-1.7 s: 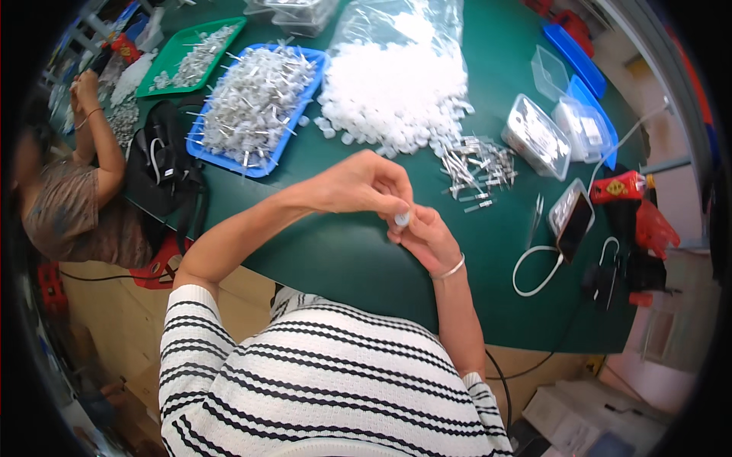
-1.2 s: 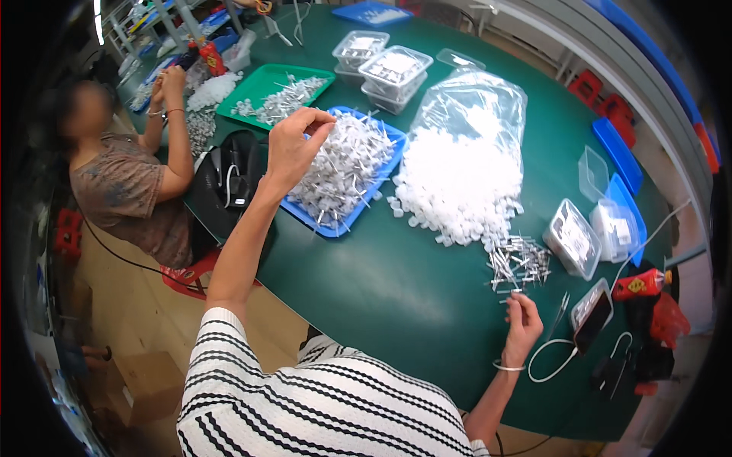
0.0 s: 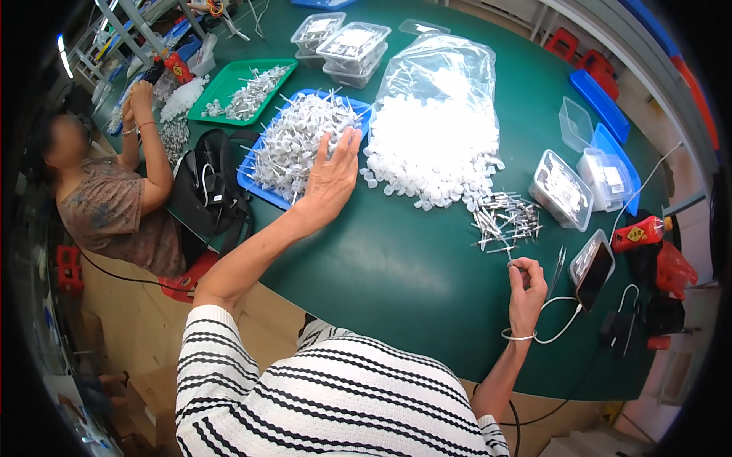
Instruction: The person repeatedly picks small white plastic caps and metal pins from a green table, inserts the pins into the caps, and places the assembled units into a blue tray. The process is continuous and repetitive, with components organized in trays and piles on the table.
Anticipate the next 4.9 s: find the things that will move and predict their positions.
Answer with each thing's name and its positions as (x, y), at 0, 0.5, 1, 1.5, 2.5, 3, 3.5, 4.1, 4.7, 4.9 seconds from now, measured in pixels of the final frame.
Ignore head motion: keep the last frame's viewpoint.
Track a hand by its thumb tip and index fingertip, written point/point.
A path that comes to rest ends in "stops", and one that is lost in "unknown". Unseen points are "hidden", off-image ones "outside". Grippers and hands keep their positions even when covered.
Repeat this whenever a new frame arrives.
thin metal pin: (509, 257) (505, 259) (469, 236) (465, 236) (475, 239) (467, 246) (463, 249) stops
left hand: (344, 173)/(349, 158) (350, 188)/(348, 186) (434, 244)/(439, 233) (431, 248)/(440, 235) (433, 248)/(440, 241) (435, 241)/(439, 240) stops
right hand: (512, 270)/(515, 265) (503, 262)/(505, 253) (470, 242)/(470, 232) (460, 244)/(460, 237) (469, 242)/(468, 237) (460, 248)/(461, 237) (446, 252)/(453, 241) stops

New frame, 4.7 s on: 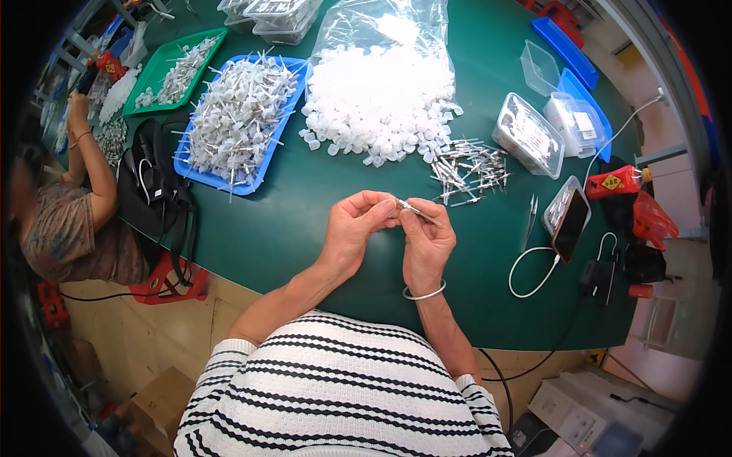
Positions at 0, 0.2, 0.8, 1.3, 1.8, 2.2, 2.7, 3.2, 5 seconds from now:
thin metal pin: (420, 213) (420, 213) (430, 199) (428, 203) (423, 206) (421, 205) (419, 205) stops
left hand: (388, 203)/(394, 199) (386, 203)/(392, 201) (379, 190)/(390, 188) (380, 193)/(389, 185) (381, 194)/(390, 187) (381, 193)/(390, 188) (382, 193)/(390, 189) (383, 194)/(391, 189) (380, 196)/(388, 196)
right hand: (405, 215)/(412, 203) (406, 214)/(411, 203) (416, 200)/(419, 194) (411, 205)/(416, 197) (408, 204)/(412, 200) stops

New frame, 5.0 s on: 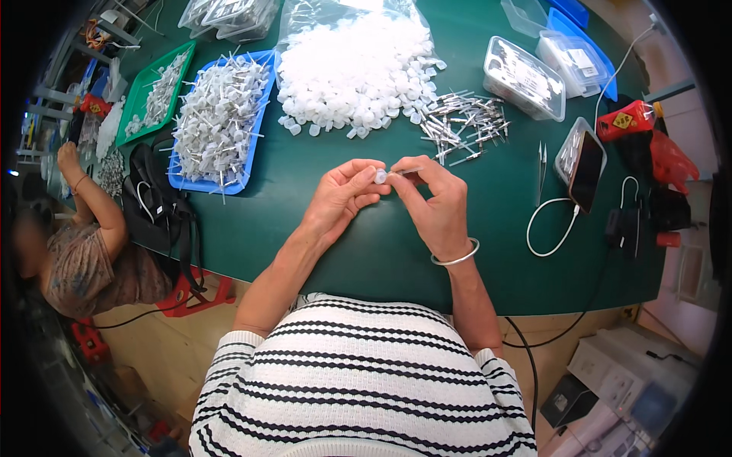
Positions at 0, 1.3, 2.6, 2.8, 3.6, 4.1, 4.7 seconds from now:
small white plastic cap: (380, 176) (380, 175) (383, 176) (385, 179) (394, 183) (388, 197) (381, 213)
thin metal pin: (404, 171) (402, 178) (393, 179) (393, 182) hidden hidden (384, 203)
left hand: (369, 168)/(379, 166) (371, 170)/(378, 165) (377, 182)/(380, 166) (380, 184)/(381, 171) (382, 197)/(381, 172) (377, 200)/(381, 188) (381, 210)/(376, 203)
right hand: (395, 177)/(399, 172) (392, 183)/(395, 175) (395, 185)/(402, 184) (396, 187)/(401, 185) (393, 188)/(385, 185) (389, 200)/(379, 197) (385, 215)/(379, 220)

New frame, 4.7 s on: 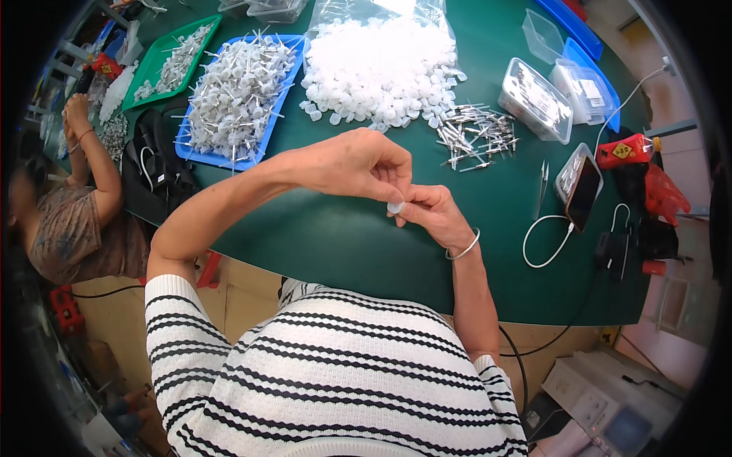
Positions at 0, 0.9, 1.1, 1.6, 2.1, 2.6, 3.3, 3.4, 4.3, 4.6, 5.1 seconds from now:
thin metal pin: (475, 168) (478, 173) (480, 171) (454, 164) (452, 176) (457, 161) (450, 161) (449, 163) (438, 160) stops
left hand: (398, 202)/(393, 196) (205, 108)/(200, 105) (208, 84)/(204, 81) (309, 128)/(308, 123) (328, 116)/(324, 116) (380, 174)/(373, 168) (379, 171)/(372, 168) (384, 175)/(377, 169) (402, 168)/(409, 162) (400, 170)/(408, 163) (392, 158)/(401, 152)
right hand: (397, 210)/(390, 214) (485, 176)/(482, 165) (487, 175)/(485, 167) (465, 169)/(460, 161) (463, 169)/(463, 164) (469, 157)/(463, 145) (460, 161)/(456, 148) (457, 163)/(455, 151) (437, 163)/(434, 158) (436, 161)/(433, 158) (430, 165)/(433, 159)

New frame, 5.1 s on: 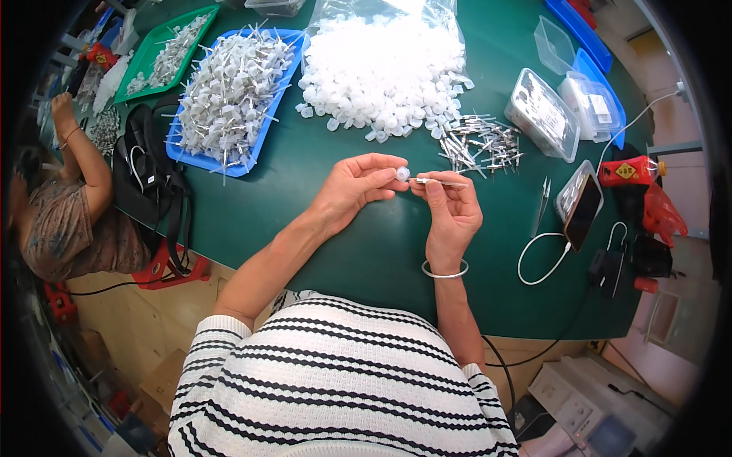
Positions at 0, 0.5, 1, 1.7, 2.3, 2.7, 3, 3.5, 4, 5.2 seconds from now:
right hand: (431, 181)/(435, 175) (426, 184)/(432, 176) (433, 182)/(433, 176) (434, 181)/(434, 177) (428, 186)/(434, 179) (422, 187)/(428, 181) (419, 187)/(426, 182) stops

